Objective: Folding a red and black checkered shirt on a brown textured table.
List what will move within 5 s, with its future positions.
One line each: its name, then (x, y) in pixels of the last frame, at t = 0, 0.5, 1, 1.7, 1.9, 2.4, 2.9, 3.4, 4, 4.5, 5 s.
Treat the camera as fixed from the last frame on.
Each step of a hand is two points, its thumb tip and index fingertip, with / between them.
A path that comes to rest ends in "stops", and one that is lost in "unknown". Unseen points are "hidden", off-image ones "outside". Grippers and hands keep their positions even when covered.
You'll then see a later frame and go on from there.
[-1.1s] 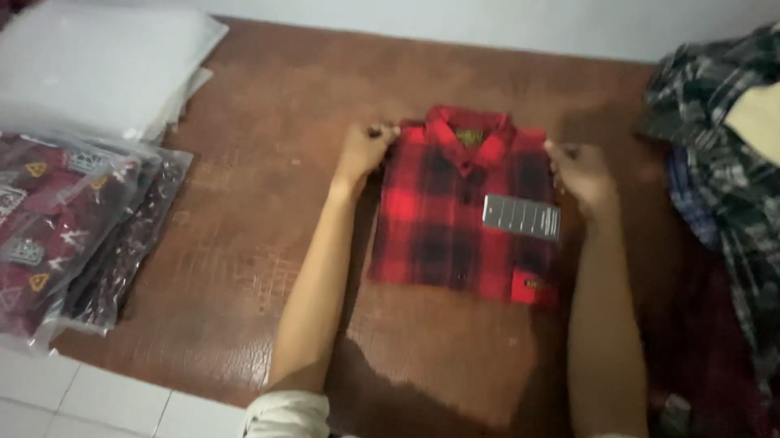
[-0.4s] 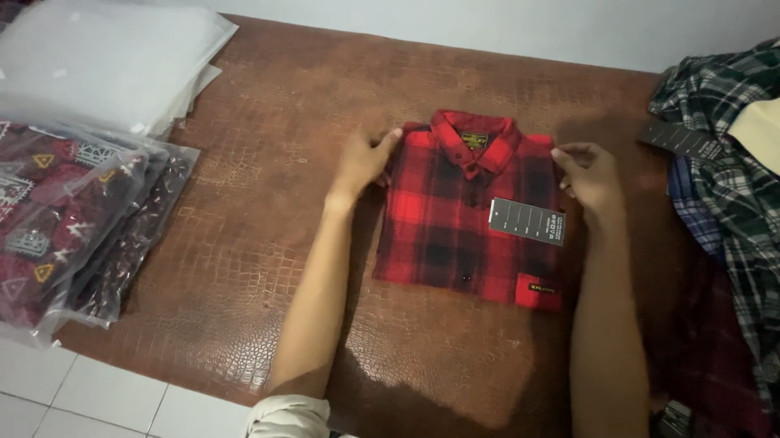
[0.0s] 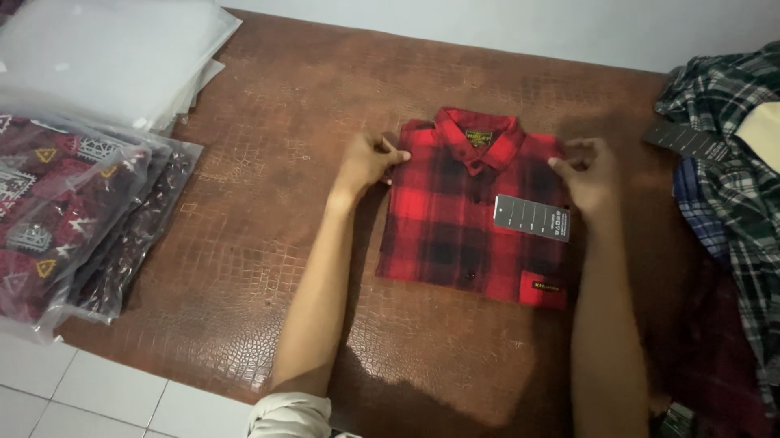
left hand: (407, 157)/(397, 157) (464, 168)/(433, 134) (469, 168)/(439, 131) (407, 179)/(399, 172) (404, 168)/(400, 166) (400, 185)/(395, 189) (401, 180)/(395, 183) (401, 175)/(394, 180) (450, 171)/(441, 130) (468, 195)/(447, 144) (457, 207)/(436, 159)
right hand: (551, 158)/(570, 143) (505, 163)/(527, 138) (511, 150)/(507, 130) (462, 183)/(460, 172) (463, 178)/(460, 171) (546, 172)/(573, 164) (559, 172)/(569, 179) (555, 175)/(562, 189) (533, 146)/(551, 129) (489, 178)/(515, 149) (445, 159)/(440, 141)

